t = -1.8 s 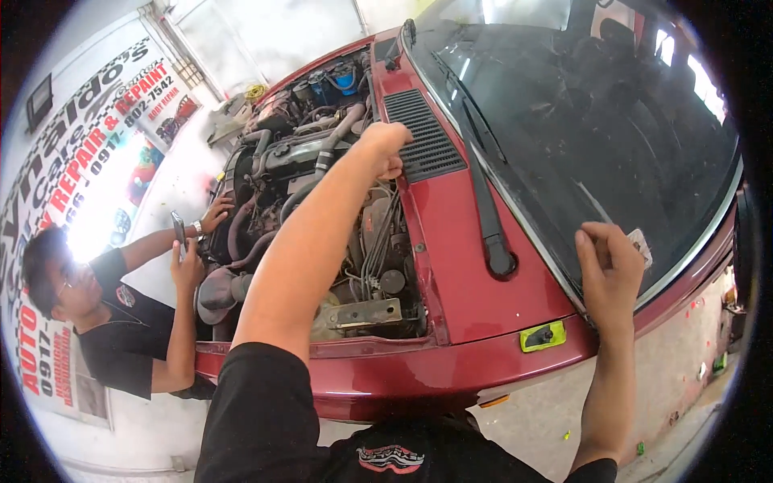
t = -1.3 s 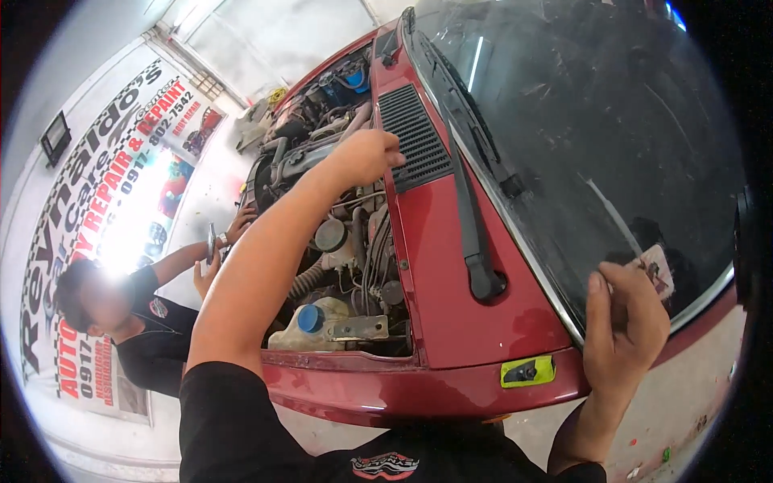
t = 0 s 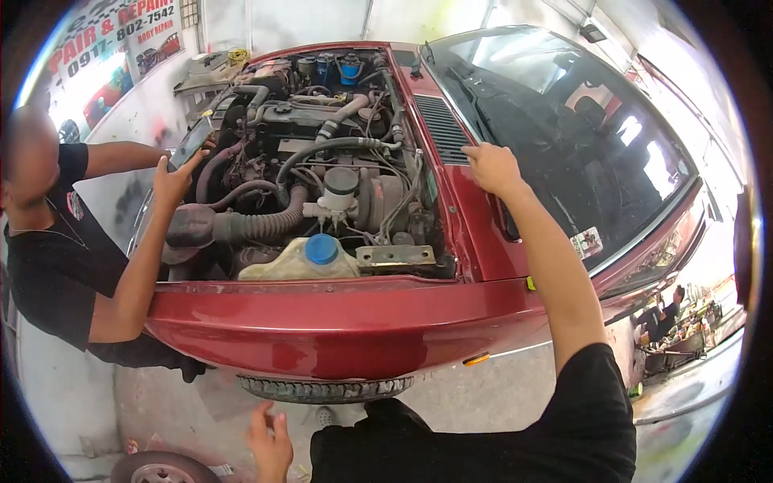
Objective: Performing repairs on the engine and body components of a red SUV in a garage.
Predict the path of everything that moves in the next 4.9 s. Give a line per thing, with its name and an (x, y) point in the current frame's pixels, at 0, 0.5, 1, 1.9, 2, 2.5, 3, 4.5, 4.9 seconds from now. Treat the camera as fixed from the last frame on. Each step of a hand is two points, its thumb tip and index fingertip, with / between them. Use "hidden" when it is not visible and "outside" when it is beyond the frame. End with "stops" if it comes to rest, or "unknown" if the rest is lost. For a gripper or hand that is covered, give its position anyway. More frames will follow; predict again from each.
left hand: (276, 415)/(267, 405) (274, 474)/(269, 472) (312, 476)/(307, 473) outside (331, 472)/(320, 471) outside outside (287, 478)/(277, 475) (406, 219)/(401, 203)
right hand: (471, 157)/(468, 150) (452, 148)/(458, 144) (455, 154)/(461, 148) (457, 156)/(451, 156) (451, 157)/(447, 155) (449, 153)/(444, 148) outside (555, 285)/(549, 266) (526, 300)/(539, 276)

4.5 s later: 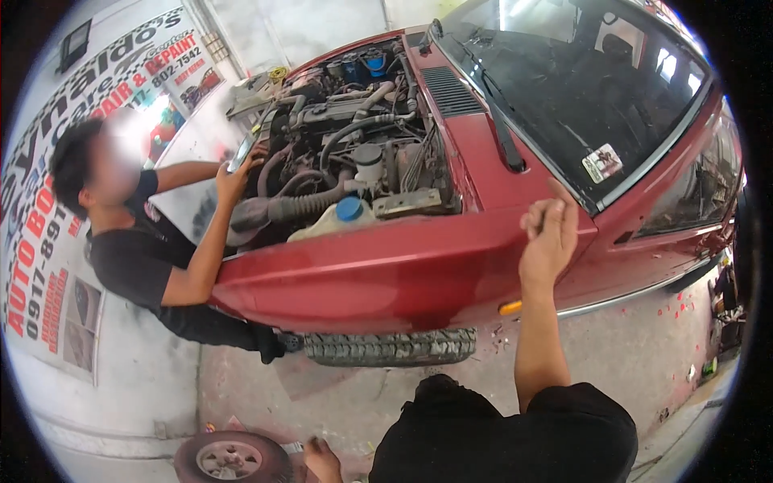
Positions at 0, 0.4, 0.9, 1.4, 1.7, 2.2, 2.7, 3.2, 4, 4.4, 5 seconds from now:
left hand: (328, 440)/(320, 437) (402, 168)/(398, 157) (455, 112)/(452, 118) (456, 109)/(451, 119) (456, 111)/(441, 120) (438, 117)/(456, 112) (430, 138)/(437, 108) (287, 425)/(275, 422) outside (369, 477)/(364, 477) (199, 222)/(223, 222)
right hand: (558, 202)/(548, 183) (533, 226)/(539, 196) (528, 214)/(529, 185) (518, 215)/(518, 187) (522, 213)/(525, 183) (531, 217)/(535, 183) (542, 214)/(546, 187) (462, 87)/(472, 80) (433, 88)/(442, 76) (450, 83)/(451, 84) (462, 108)/(476, 101)

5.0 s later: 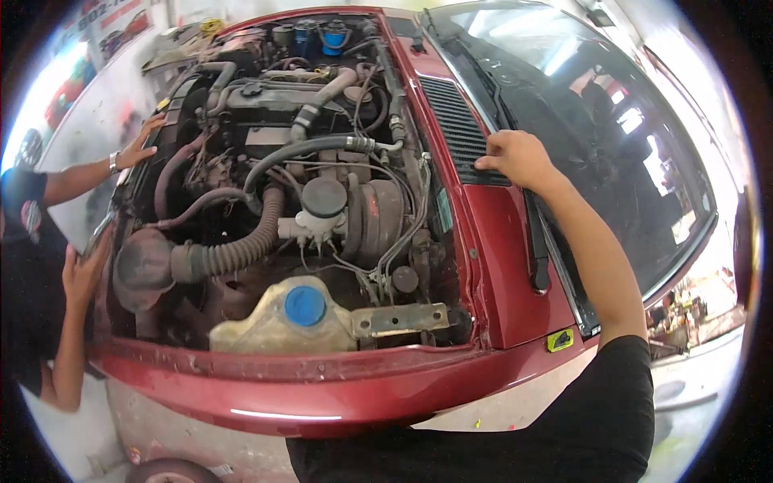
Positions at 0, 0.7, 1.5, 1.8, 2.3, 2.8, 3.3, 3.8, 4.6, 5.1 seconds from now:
left hand: (91, 261)/(121, 258) (118, 213)/(136, 192) (246, 451)/(250, 445) (264, 467)/(264, 458) (264, 479)/(264, 470) (258, 474)/(258, 468) outside/(272, 480) outside outside outside
right hand: (489, 165)/(507, 160) (497, 178)/(516, 172) (499, 360)/(487, 336) (503, 365)/(507, 343) (488, 384)/(492, 353) (477, 402)/(470, 371) (491, 402)/(485, 368) (559, 261)/(547, 241) (504, 141)/(497, 137) (223, 433)/(214, 412)

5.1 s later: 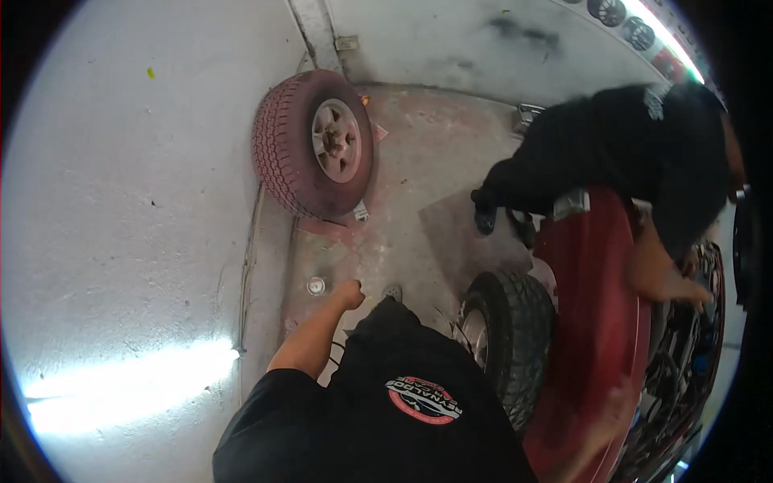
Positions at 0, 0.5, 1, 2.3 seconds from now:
left hand: (362, 297)/(360, 291) (474, 5)/outside (371, 90)/(374, 89) (578, 85)/(577, 87)
right hand: (622, 397)/(624, 381) (512, 167)/(509, 168) (515, 75)/(511, 75) (644, 163)/(641, 167)

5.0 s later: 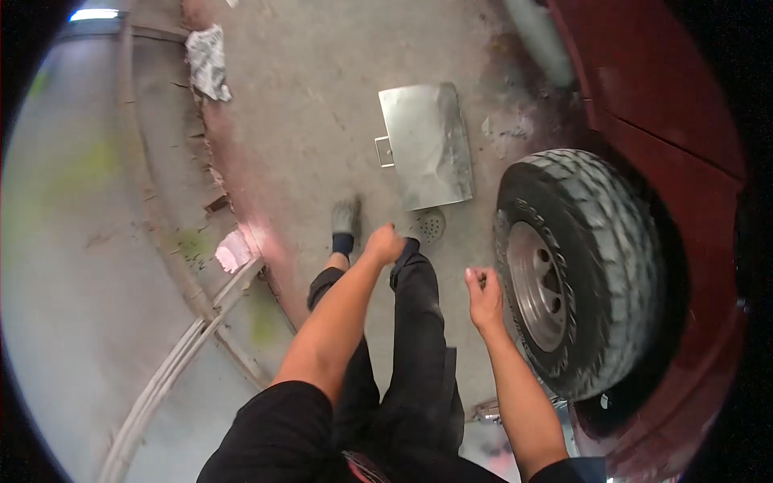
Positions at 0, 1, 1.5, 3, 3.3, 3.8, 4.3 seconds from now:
metal toolbox with hinged lid: (425, 145) (452, 152) (453, 154) (425, 139) (426, 148) stops
long screwdriver with black and orange handle: hidden (430, 124) (443, 118) (297, 171) (232, 252) (363, 364) outside
left hand: (404, 238)/(392, 226) (424, 157)/(421, 156) (448, 119)/(450, 114) (292, 183)/(287, 180) (228, 274)/(223, 270) (398, 377)/(400, 361) outside
right hand: (466, 274)/(473, 278) (486, 136)/(499, 137) (493, 134)/(505, 139) (450, 171)/(478, 164) (456, 344)/(444, 353) (435, 434)/(435, 425) outside

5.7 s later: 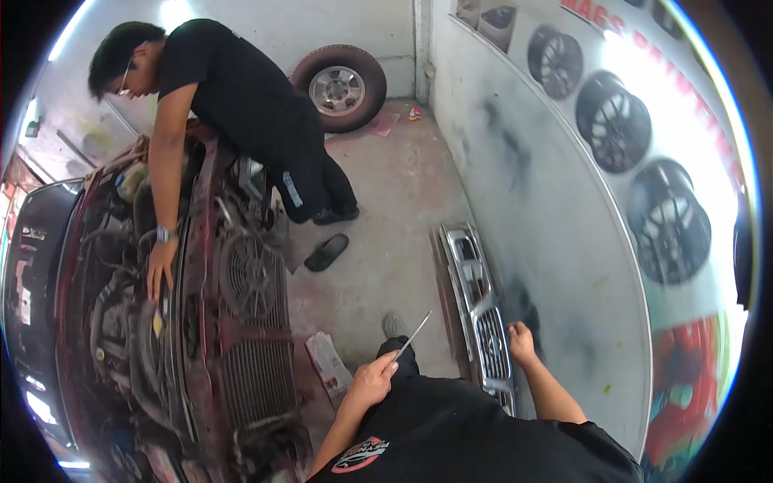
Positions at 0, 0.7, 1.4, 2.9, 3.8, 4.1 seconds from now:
long screwdriver with black and orange handle: (400, 351) (366, 90) (280, 44) (153, 120) (200, 120) (202, 115)
left hand: (395, 362)/(396, 351) (364, 90)/(366, 94) (281, 43)/(278, 45) (153, 118)/(153, 121) (199, 124)/(200, 125) (200, 118)/(201, 119)
right hand: (512, 330)/(511, 332) (464, 185)/(467, 191) (374, 83)/(378, 86) (138, 125)/(143, 125) (139, 148)/(142, 150) (127, 96)/(130, 92)

